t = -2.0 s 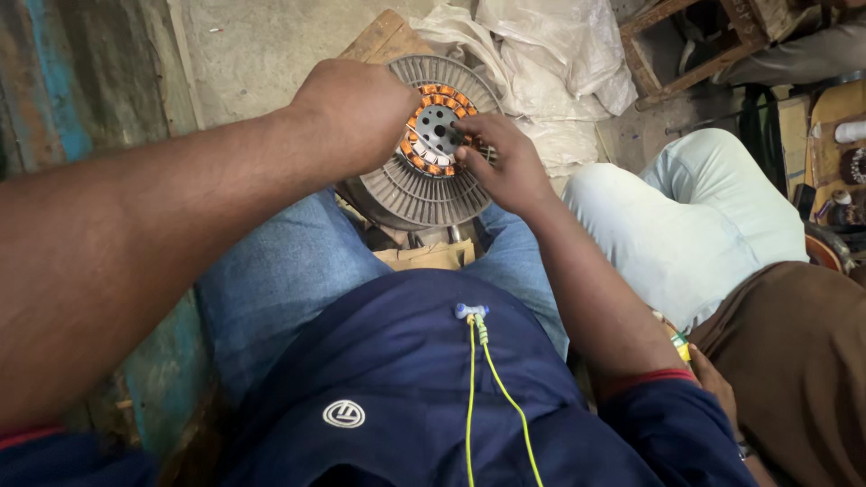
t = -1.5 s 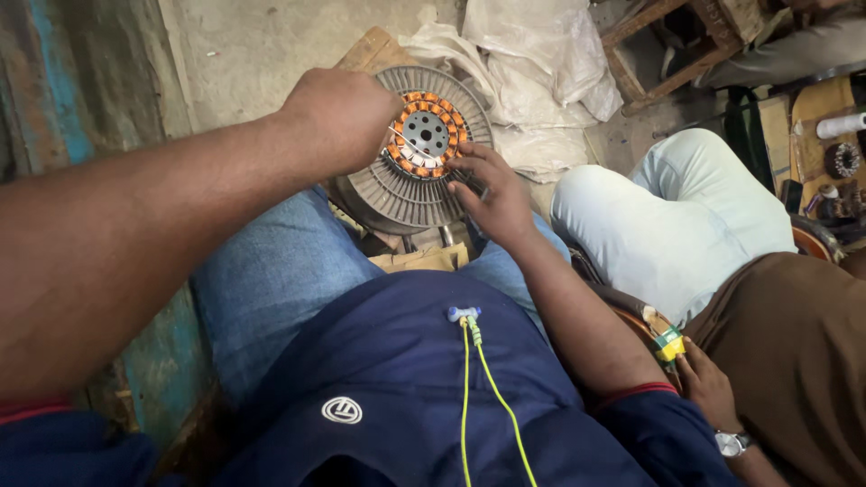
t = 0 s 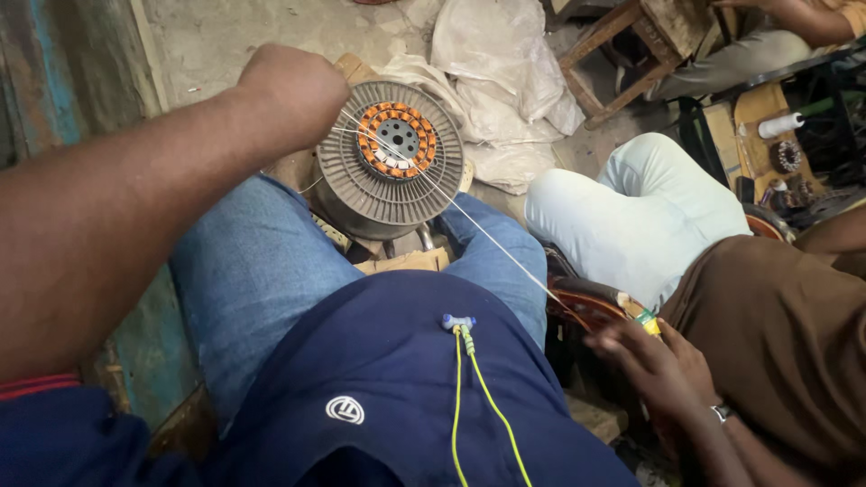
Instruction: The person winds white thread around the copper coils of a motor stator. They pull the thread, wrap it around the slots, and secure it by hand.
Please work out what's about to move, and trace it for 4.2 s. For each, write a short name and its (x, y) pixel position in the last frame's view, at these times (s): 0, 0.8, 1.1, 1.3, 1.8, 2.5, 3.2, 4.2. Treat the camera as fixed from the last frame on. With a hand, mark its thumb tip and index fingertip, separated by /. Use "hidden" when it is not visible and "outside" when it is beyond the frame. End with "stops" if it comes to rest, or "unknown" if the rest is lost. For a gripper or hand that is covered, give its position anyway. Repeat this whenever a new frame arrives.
white thread: (476, 226) (553, 270) (550, 293) (518, 267) (468, 211) (451, 209) (428, 172) hidden
left hand: (306, 114)/(312, 112) (309, 117)/(318, 119) (307, 97)/(326, 96) (302, 99)/(336, 91) (320, 146)/(337, 140) (320, 166)/(330, 162) (321, 149)/(349, 119) unknown
right hand: (612, 346)/(607, 345) (656, 349)/(657, 319) (653, 354)/(651, 327) (662, 351)/(652, 327) (521, 155)/(521, 130) (398, 77)/(394, 47) (441, 206)/(442, 182) (527, 248)/(533, 224)

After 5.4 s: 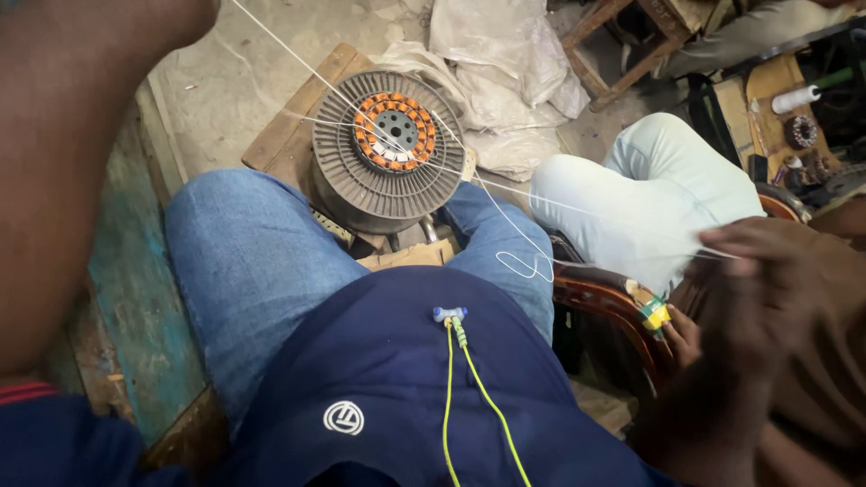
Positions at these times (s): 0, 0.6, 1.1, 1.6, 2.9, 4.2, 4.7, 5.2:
white thread: (426, 162) (430, 166) (403, 140) (389, 127) (443, 189) (430, 173) (519, 195) (485, 220)
right hand: (718, 288)/(720, 271) (646, 235)/(676, 220) (434, 173)/(433, 157) (422, 156)/(423, 149) (457, 231)/(457, 225) (433, 191)/(440, 165) (552, 226)/(546, 209) (531, 192)/(555, 162)

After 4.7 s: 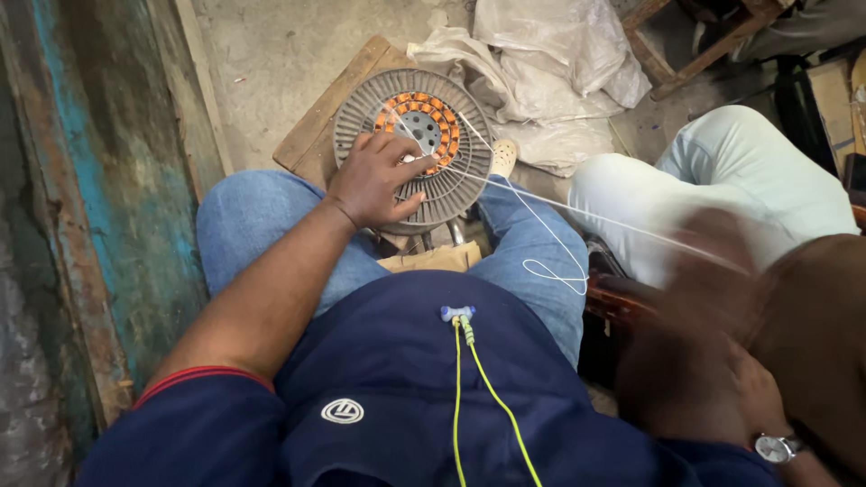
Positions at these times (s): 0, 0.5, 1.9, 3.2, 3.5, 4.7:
white thread: (541, 199) (506, 225) (478, 162) (437, 201) (519, 211) (521, 212)
right hand: (573, 233)/(568, 214) (552, 197)/(576, 165) (482, 205)/(500, 162) (441, 225)/(431, 227) (463, 187)/(451, 192) (468, 189)/(453, 194)

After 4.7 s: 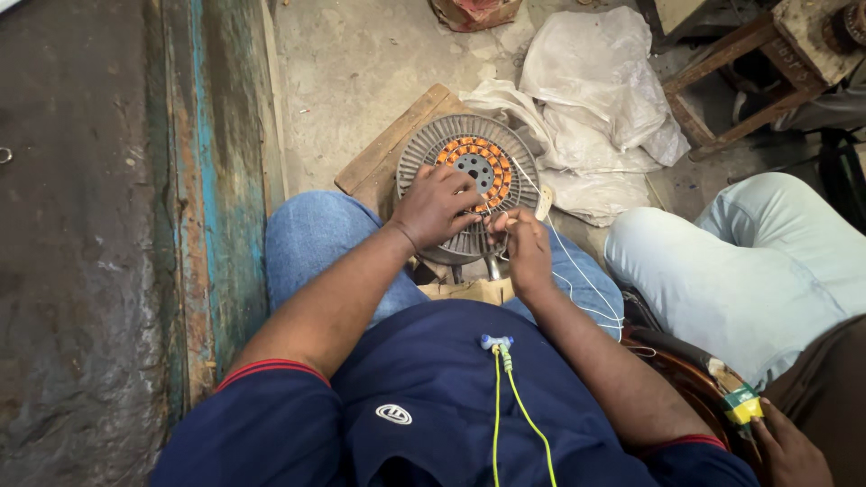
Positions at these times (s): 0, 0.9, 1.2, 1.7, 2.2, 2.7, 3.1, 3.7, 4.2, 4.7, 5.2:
white thread: (563, 250) (570, 258) (576, 262) (573, 260) (571, 257) stops
left hand: (475, 220)/(477, 204) (474, 219)/(483, 198) (472, 219)/(479, 198) (478, 219)/(459, 139) (470, 212)/(460, 142) (468, 207)/(462, 153) (470, 191)/(456, 143) (468, 185)/(454, 134) (467, 180)/(454, 134) (457, 175)/(456, 133) (457, 184)/(453, 138)

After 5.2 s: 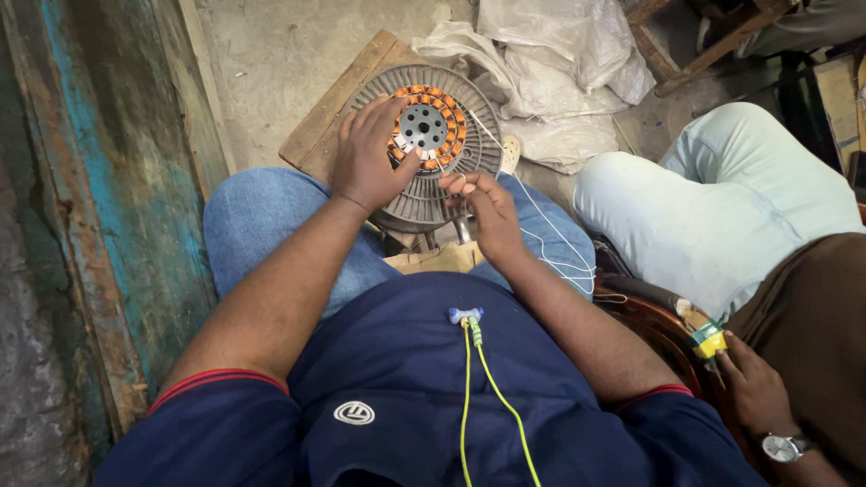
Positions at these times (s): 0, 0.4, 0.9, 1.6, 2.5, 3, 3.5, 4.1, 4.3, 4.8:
white thread: (539, 215) (538, 215) (538, 215) (537, 216) (538, 214) (538, 217) (539, 217) (541, 216) (541, 215) (468, 162)
left hand: (413, 151)/(403, 98) (405, 138)/(402, 93) (396, 132)/(400, 95) (422, 156)/(408, 101) (437, 178)/(415, 116) (433, 178)/(415, 120) (432, 154)/(417, 125) (428, 166)/(429, 130) (437, 176)/(431, 148) (430, 162)/(431, 152)
right hand: (469, 186)/(453, 188) (469, 186)/(454, 188) (470, 185)/(454, 187) (464, 190)/(449, 192) (465, 189)/(448, 191) (465, 193)/(449, 195) (460, 196)/(445, 198) (470, 192)/(455, 193) (474, 193)/(460, 192) (492, 154)/(494, 127)

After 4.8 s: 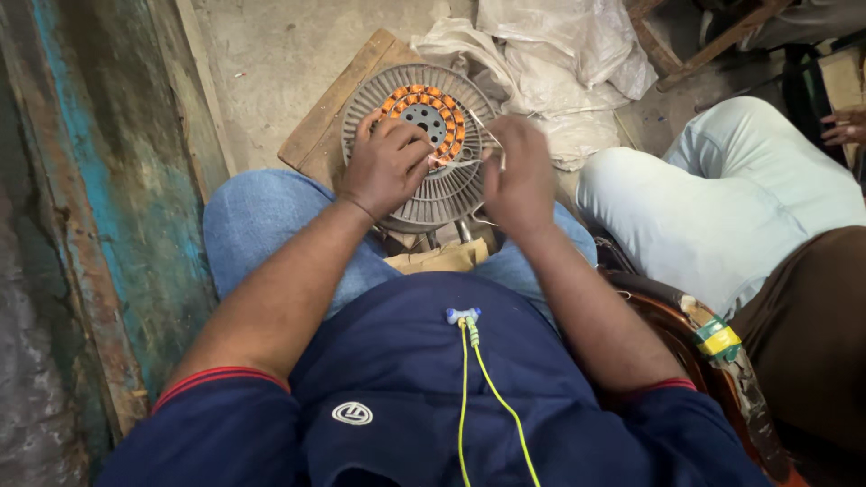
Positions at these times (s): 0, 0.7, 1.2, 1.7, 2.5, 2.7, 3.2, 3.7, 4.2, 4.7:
white thread: (467, 162) (480, 193) (478, 193) (461, 163) (460, 164) (470, 179) (450, 164) (475, 194) (474, 192) (450, 164)
left hand: (429, 163)/(430, 154) (431, 161)/(429, 152) (418, 160)/(423, 149) (426, 151)/(423, 121) (416, 142)/(417, 134) (417, 143)/(418, 137) (418, 143)/(417, 136) (430, 165)/(426, 136) (426, 162)/(425, 150) (422, 152)/(417, 144)
right hand: (491, 155)/(492, 128) (473, 102)/(472, 95) (492, 128)/(498, 115) (470, 186)/(465, 166) (454, 203)/(459, 179) (440, 193)/(457, 149) (447, 179)/(450, 166) (494, 141)/(499, 135) (487, 151)/(488, 142) (462, 170)/(465, 159)

